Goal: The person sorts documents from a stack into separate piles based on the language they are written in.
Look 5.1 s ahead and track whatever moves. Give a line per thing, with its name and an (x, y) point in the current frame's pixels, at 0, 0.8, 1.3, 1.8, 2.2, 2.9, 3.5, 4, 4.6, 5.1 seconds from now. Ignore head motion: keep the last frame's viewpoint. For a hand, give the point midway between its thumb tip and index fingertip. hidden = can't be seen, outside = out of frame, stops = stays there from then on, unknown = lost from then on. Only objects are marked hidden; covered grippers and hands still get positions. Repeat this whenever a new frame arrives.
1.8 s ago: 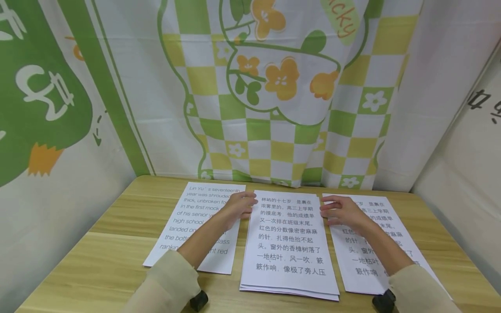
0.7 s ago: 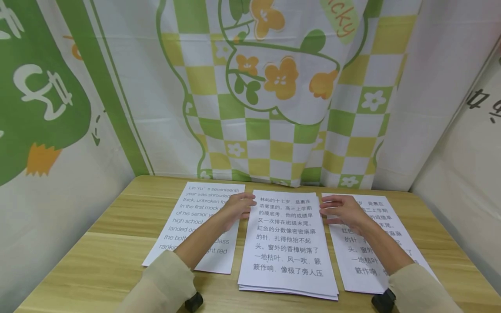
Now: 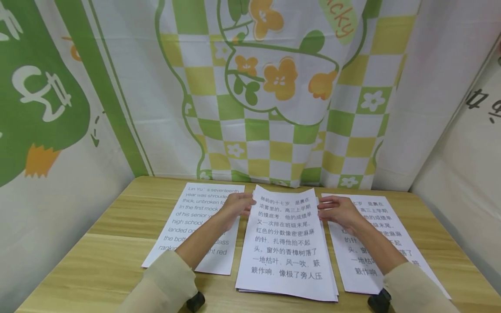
white sheet with Chinese text: (285, 239) (286, 238) (288, 236) (298, 235) (311, 233) (337, 241) (359, 242) (375, 240) stops
left hand: (248, 198) (248, 201) (246, 200) (251, 201) (261, 204) (284, 206) (302, 215) (320, 219) (329, 219) (326, 216)
right hand: (310, 205) (310, 206) (311, 205) (319, 202) (331, 201) (352, 204) (371, 206) unknown

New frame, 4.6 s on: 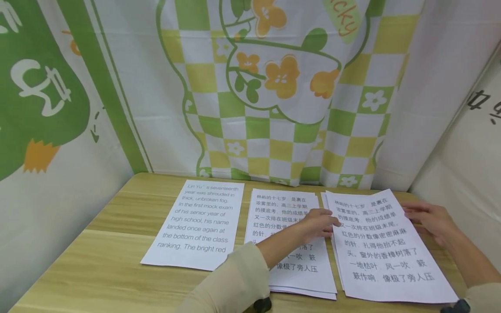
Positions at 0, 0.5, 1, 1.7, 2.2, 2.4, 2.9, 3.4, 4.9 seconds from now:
left hand: (328, 218) (326, 215) (325, 214) (317, 212) (282, 201) (273, 201) (260, 201) (255, 202) (248, 201)
right hand: (393, 206) (388, 209) (387, 208) (366, 202) (331, 206) (325, 207) (316, 208) stops

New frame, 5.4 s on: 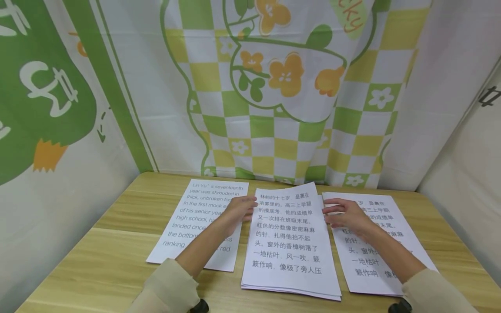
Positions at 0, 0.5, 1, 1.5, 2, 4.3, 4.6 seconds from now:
white sheet with Chinese text: (290, 235) (290, 235) (291, 228) (294, 227) (294, 229) (382, 239) (379, 239)
left hand: (250, 201) (249, 200) (248, 200) (248, 203) (250, 203) (328, 220) (328, 220)

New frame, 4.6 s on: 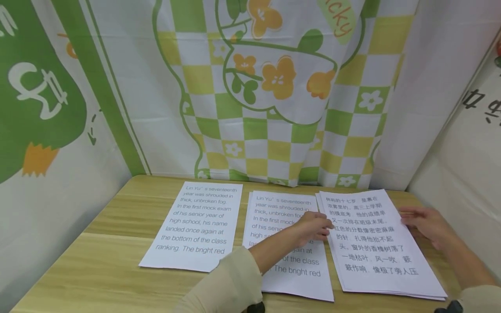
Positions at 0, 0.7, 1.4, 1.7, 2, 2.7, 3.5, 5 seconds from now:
left hand: (322, 221) (324, 219) (291, 208) (273, 206) (261, 205) (246, 205) (245, 205) (251, 206)

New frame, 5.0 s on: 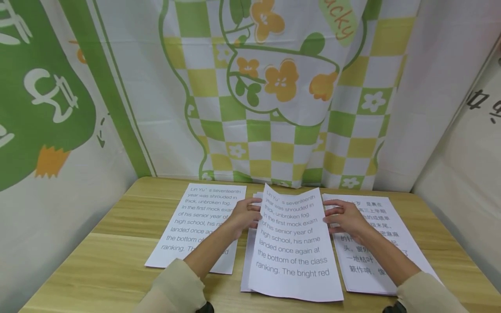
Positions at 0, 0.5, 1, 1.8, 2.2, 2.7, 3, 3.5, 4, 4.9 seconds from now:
white sheet with English text: (294, 243) (294, 243) (293, 241) (259, 229) (238, 224) (218, 220) (211, 222) (206, 223) (202, 225) (202, 226)
left hand: (255, 207) (256, 209) (252, 206) (222, 196) (203, 195) (185, 193) (178, 194) (177, 193) (176, 196) (201, 190)
right hand: (314, 210) (314, 210) (313, 207) (284, 199) (266, 198) (248, 206) (239, 210) (237, 211) (233, 213) (254, 206)

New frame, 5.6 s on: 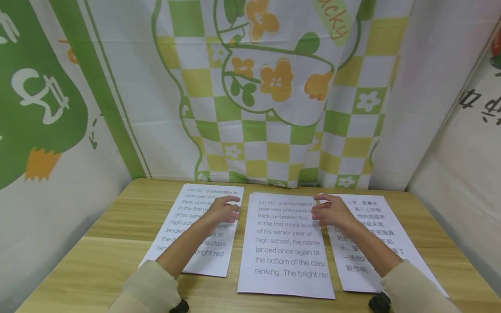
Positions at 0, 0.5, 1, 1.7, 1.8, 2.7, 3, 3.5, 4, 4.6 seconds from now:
left hand: (233, 203) (237, 207) (238, 207) (237, 205) (237, 205) (237, 206) (237, 206) (237, 204) (239, 205) (246, 211)
right hand: (304, 203) (312, 209) (314, 210) (315, 210) (315, 210) (317, 214) (317, 215) (318, 213) (318, 213) (315, 216)

